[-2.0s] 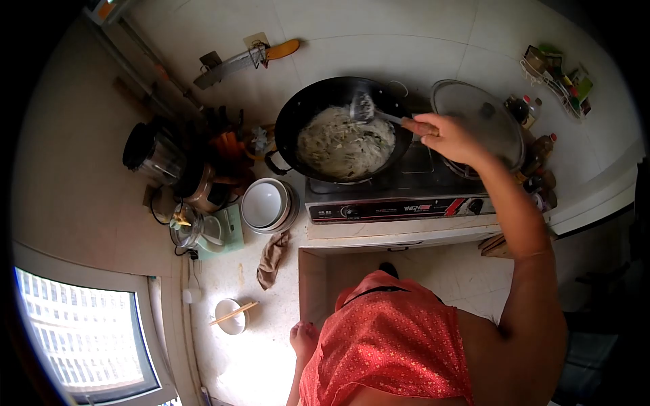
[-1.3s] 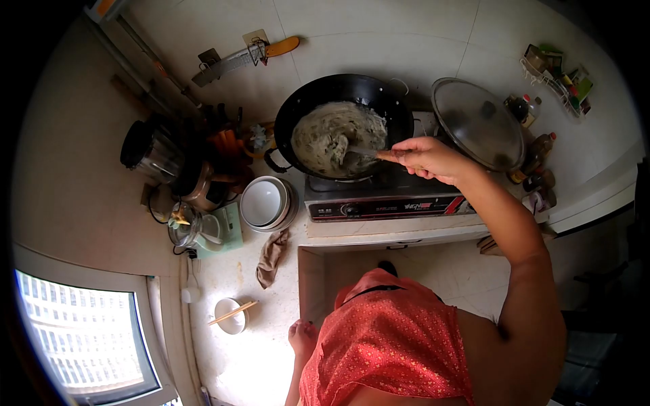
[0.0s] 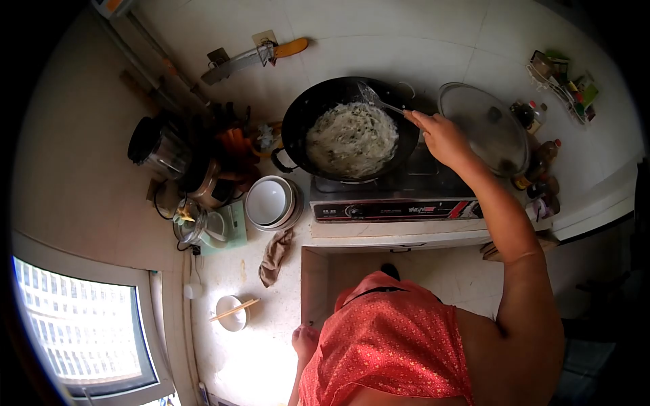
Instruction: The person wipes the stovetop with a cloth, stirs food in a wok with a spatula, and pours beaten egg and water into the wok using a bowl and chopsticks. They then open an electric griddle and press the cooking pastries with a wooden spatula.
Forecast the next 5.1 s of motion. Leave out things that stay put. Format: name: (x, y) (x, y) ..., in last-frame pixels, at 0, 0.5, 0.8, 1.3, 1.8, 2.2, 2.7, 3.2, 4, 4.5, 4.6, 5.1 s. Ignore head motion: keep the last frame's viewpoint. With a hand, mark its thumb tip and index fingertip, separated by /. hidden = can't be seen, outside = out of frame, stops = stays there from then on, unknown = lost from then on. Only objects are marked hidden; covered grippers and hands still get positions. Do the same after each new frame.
metal spatula with wooden handle: (394, 109) (381, 149) (384, 136) (377, 156) (411, 81) (419, 71) (395, 116) (365, 138) (279, 199) (282, 200) (274, 208) (274, 208)
left hand: (302, 326)/(305, 328) (302, 324)/(304, 326) (303, 321)/(306, 324) (305, 320)/(308, 325) (306, 320)/(307, 322) (303, 320)/(303, 321) (300, 326)/(300, 326) (291, 334)/(292, 333) (288, 353)/(287, 351) (286, 344)/(286, 342) (288, 339)/(289, 337) (323, 328)/(328, 322)
right hand: (424, 135)/(411, 114) (414, 168)/(404, 147) (425, 158)/(415, 135) (405, 160)/(400, 155) (450, 141)/(450, 112) (444, 143)/(443, 123) (408, 177)/(412, 181) (379, 186)/(367, 197) (282, 219)/(283, 226) (291, 217)/(290, 226) (301, 226)/(301, 230) (342, 309)/(344, 310)

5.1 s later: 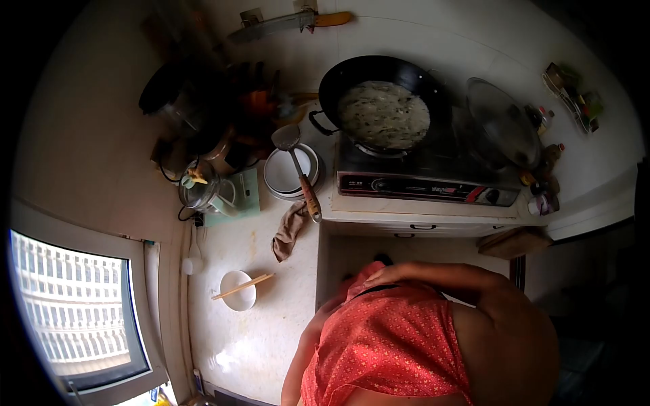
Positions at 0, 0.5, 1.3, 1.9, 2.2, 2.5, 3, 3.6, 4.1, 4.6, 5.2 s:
left hand: (347, 304)/(348, 299) (356, 292)/(358, 292) (392, 321)/(392, 322) (391, 385)/(391, 385) outside outside outside outside outside outside unknown
right hand: (363, 286)/(361, 287) (372, 278)/(369, 283) (399, 303)/(396, 309) (396, 357)/(397, 351) outside outside outside outside outside outside outside

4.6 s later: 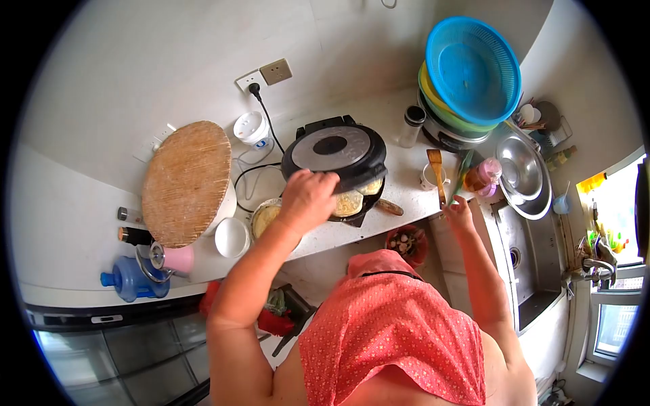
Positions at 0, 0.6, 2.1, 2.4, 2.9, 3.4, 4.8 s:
wooden spatula: (438, 176) (441, 179) (375, 212) (374, 208) (376, 211) (374, 213) (365, 211)
black electric griddle lid: (332, 151) (323, 103) (315, 85) stops
left hand: (331, 194)/(334, 180) (296, 70)/(291, 65) (289, 52)/(277, 33) (298, 114)/(292, 90) (293, 229)/(293, 216) (298, 264)/(300, 256) (326, 291)/(326, 285)
right hand: (444, 208)/(453, 198) (445, 193)/(440, 195) (388, 228)/(384, 222) (378, 227)/(380, 217) (385, 216)/(382, 218) (382, 225)/(379, 220) (375, 222)/(368, 214)

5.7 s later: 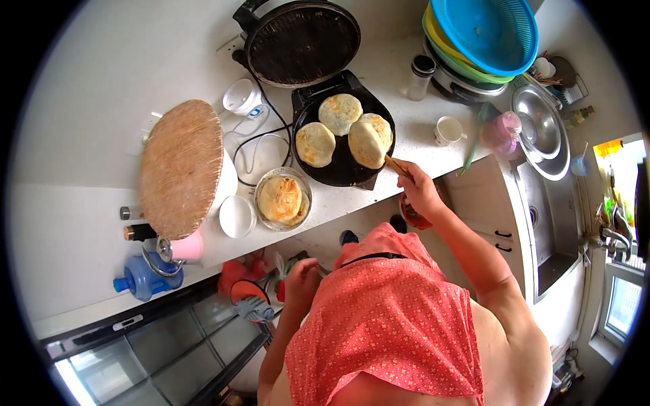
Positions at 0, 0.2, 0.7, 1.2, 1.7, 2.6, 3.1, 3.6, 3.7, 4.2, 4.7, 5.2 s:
wooden spatula: (389, 161) (374, 156) (383, 180) (383, 174) (379, 160) (394, 134) (389, 125) (387, 114) (387, 113) (376, 114) (362, 114) (365, 94)
round golden pastry: (367, 144) (345, 169) stops
round golden pastry: (379, 128) (379, 128) (379, 128) (379, 128) (373, 131) (370, 139) stops
left hand: (314, 269)/(314, 263) (305, 269)/(306, 264) (302, 268)/(304, 262) (304, 271)/(305, 264) (301, 272)/(302, 267) (307, 271)/(308, 265) stops
right hand: (400, 176)/(394, 162) (397, 177)/(393, 163) (393, 201)/(391, 187) (381, 191)/(386, 178) (380, 174)/(378, 165) (405, 156)/(403, 144) (417, 141)/(402, 127) (405, 118)/(397, 117) (406, 119)/(398, 117) (388, 118)/(380, 116) (375, 113)/(367, 112) (383, 106)/(376, 96)

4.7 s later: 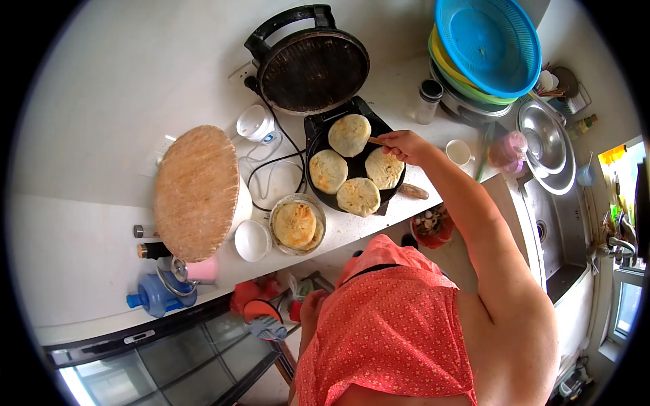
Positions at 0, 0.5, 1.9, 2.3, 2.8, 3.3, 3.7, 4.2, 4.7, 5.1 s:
wooden spatula: (374, 141) (376, 123) (365, 169) (347, 172) (337, 156) (321, 185) (327, 170) (370, 167) (341, 177) (324, 170)
right hand: (386, 140)/(379, 139) (394, 135)/(386, 125) (379, 168)/(373, 168) (355, 171)/(350, 169) (360, 162)/(350, 152) (338, 187)/(330, 182) (345, 171)/(338, 164) (381, 178)/(379, 173) (358, 193)/(347, 181) (339, 177)/(332, 171)

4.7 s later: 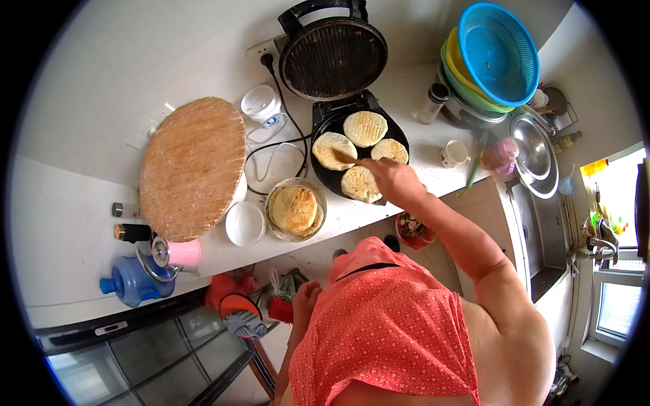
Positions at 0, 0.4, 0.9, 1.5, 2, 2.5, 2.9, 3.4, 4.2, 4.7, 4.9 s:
wooden spatula: (354, 160) (334, 154) (373, 154) (356, 168) (391, 168) (412, 169) (414, 168) (387, 185) (399, 183) (395, 183) (399, 174)
right hand: (371, 177)/(360, 164) (350, 162)/(342, 156) (382, 163)/(379, 158) (372, 178)/(361, 168) (418, 179)/(409, 170) (434, 169)/(420, 166) (435, 173)/(425, 168) (412, 181)/(400, 177) (425, 178)/(411, 176) (418, 175)/(405, 175) (422, 164)/(411, 166)

